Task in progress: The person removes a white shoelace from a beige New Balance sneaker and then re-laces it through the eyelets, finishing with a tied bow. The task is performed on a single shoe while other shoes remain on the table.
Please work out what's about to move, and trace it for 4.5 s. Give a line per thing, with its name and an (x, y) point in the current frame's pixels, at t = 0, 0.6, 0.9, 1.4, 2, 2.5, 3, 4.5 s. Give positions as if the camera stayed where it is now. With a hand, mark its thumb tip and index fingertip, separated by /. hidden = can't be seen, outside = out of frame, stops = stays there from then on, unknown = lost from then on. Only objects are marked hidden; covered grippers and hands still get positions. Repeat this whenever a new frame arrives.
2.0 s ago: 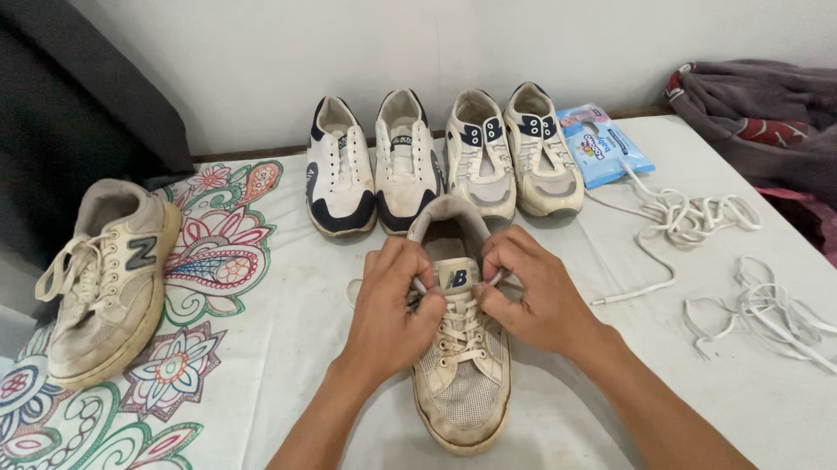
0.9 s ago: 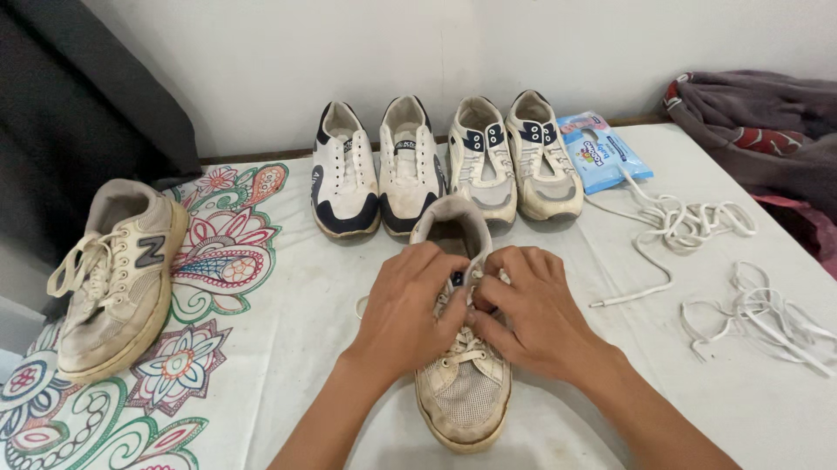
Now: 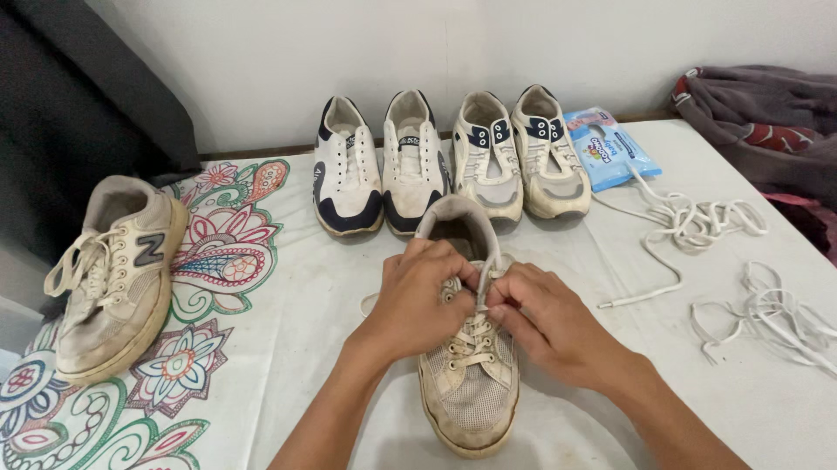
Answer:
white shoelace: (472, 329) (475, 326) (482, 327) (477, 315) (462, 289) (475, 305) (485, 328) (474, 328)
left hand: (464, 302)/(471, 293) (480, 306)/(484, 281) (488, 300)/(492, 274) (480, 278)/(477, 287) (395, 213)/(427, 244) (480, 236)/(462, 272) (464, 276)/(480, 254) (448, 267)/(450, 282)
right hand: (497, 315)/(499, 308) (491, 290)/(500, 303) (498, 288)/(503, 297) (503, 294)/(505, 297) (500, 286)/(506, 296) (501, 287)/(515, 273) (512, 306)/(486, 295) (486, 293)/(493, 270)

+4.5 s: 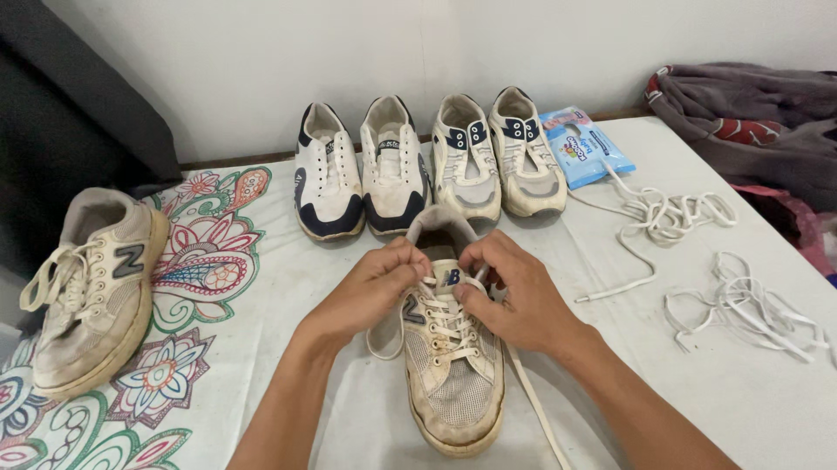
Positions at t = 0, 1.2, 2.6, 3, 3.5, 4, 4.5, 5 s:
white shoelace: (451, 326) (447, 321) (463, 294) (468, 285) (474, 276) (461, 280) (470, 327) (457, 326)
left hand: (424, 267)/(427, 282) (427, 269)/(421, 266) (434, 277)/(437, 273) (434, 279)/(435, 268) (441, 272)/(442, 272) (413, 234)/(415, 235) (439, 296)/(439, 251) (415, 263)/(413, 261)
right hand: (460, 292)/(467, 269) (454, 294)/(466, 267) (506, 249)/(495, 250) (534, 218)/(501, 204) (515, 226)/(542, 163) (485, 265)/(490, 212) (456, 313)/(460, 265) (463, 318)/(489, 282)

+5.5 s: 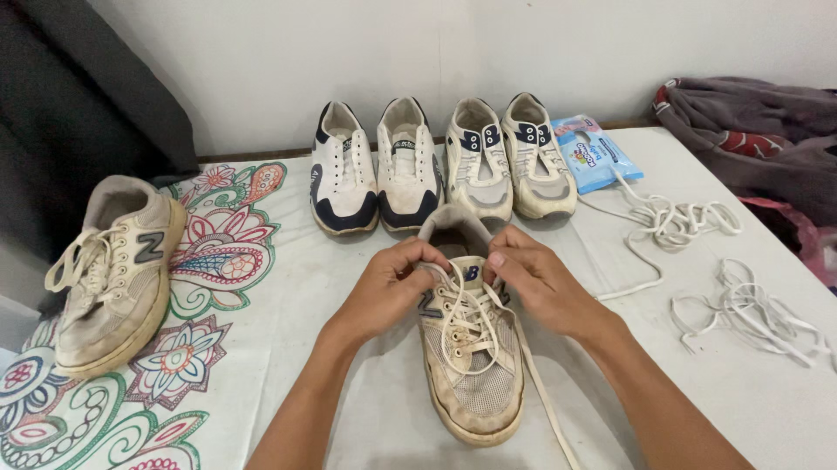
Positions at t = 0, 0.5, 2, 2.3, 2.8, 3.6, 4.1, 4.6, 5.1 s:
white shoelace: (469, 317) (469, 321) (474, 319) (476, 317) (480, 318) (464, 321) (451, 311) (440, 303) (449, 318)
left hand: (438, 276)/(444, 272) (462, 300)/(437, 281) (446, 293)/(462, 266) (444, 306)/(457, 289) (454, 308)/(454, 297) (411, 317)/(379, 339) (395, 286)/(363, 317) (337, 252)/(308, 277) (359, 319)/(371, 255)
right hand: (494, 258)/(493, 282) (484, 298)/(487, 286) (499, 283)/(499, 228) (501, 297)/(493, 282) (508, 280)/(499, 284) (491, 282)/(501, 282) (496, 276)/(501, 282) (497, 275)/(504, 283) (507, 272)/(497, 243)

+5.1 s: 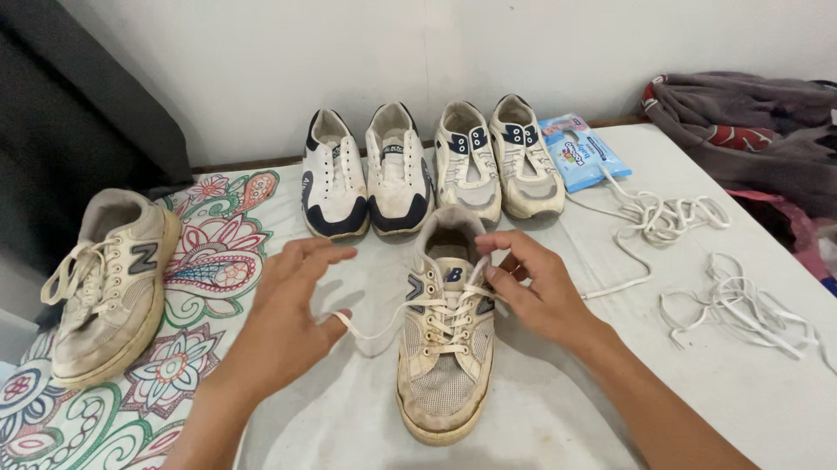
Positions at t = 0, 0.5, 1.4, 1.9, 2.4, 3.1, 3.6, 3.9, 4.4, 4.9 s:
white shoelace: (432, 319) (446, 325) (452, 338) (450, 336) (452, 334) (465, 333) (466, 332) (461, 329) stops
left hand: (342, 322)/(352, 259) (408, 324)/(424, 294) (432, 329)/(440, 325) (428, 315)/(434, 312) (432, 327)/(435, 315) (439, 334)/(430, 321) (451, 318)/(452, 309) (438, 313)/(445, 290) (446, 310)/(436, 306) (445, 311)/(439, 312)
right hand: (490, 271)/(480, 243) (485, 320)/(492, 310) (466, 328)/(462, 317) (475, 326)/(478, 323) (474, 323)/(478, 320) (497, 324)/(494, 315) (475, 308)/(461, 287) (482, 315)/(468, 284) (488, 318)/(480, 292) (484, 308)/(473, 287)

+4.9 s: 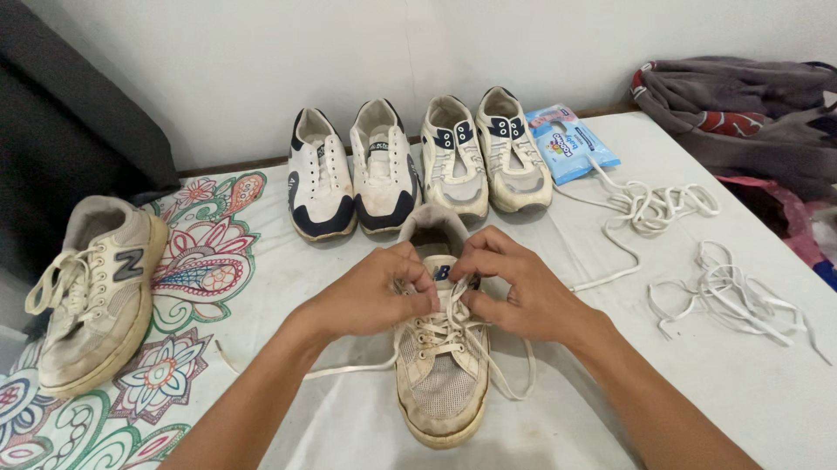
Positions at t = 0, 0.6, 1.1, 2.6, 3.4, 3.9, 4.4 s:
white shoelace: (446, 322) (446, 325) (441, 320) (467, 288) (436, 320) (431, 318) (438, 297)
left hand: (431, 306)/(425, 308) (428, 304)/(413, 301) (423, 298)/(449, 280) (428, 293)/(458, 273) (412, 315)/(423, 283) (421, 317)/(428, 300) (418, 318)/(424, 308)
right hand: (469, 302)/(457, 281) (459, 308)/(456, 295) (460, 297)/(464, 291) (656, 169)/(625, 164) (457, 311)/(442, 284) (437, 319)/(448, 297) (449, 250)/(453, 243)

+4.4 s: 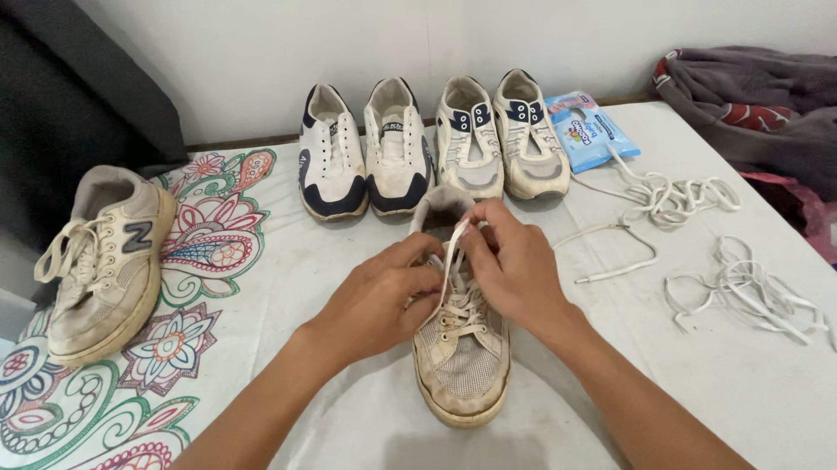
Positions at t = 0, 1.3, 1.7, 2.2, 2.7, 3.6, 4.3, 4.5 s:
beige New Balance sneaker: (458, 308) (455, 313) (447, 309) (448, 306) (447, 306) (438, 304) stops
white shoelace: (455, 281) (466, 310) (455, 302) (450, 300) (451, 299) (443, 292) (435, 288) (437, 288)
left hand: (435, 300)/(440, 291) (445, 306)/(451, 297) (429, 310)/(444, 288) (427, 290)/(432, 279) (432, 311)/(415, 298) (423, 287)/(412, 274) (409, 287)/(412, 271) (411, 295)/(417, 268)
right hand: (467, 233)/(471, 226) (479, 263)/(468, 257) (474, 277)/(470, 272) (479, 281)/(470, 275) (462, 252)/(472, 257) (486, 251)/(468, 242) stops

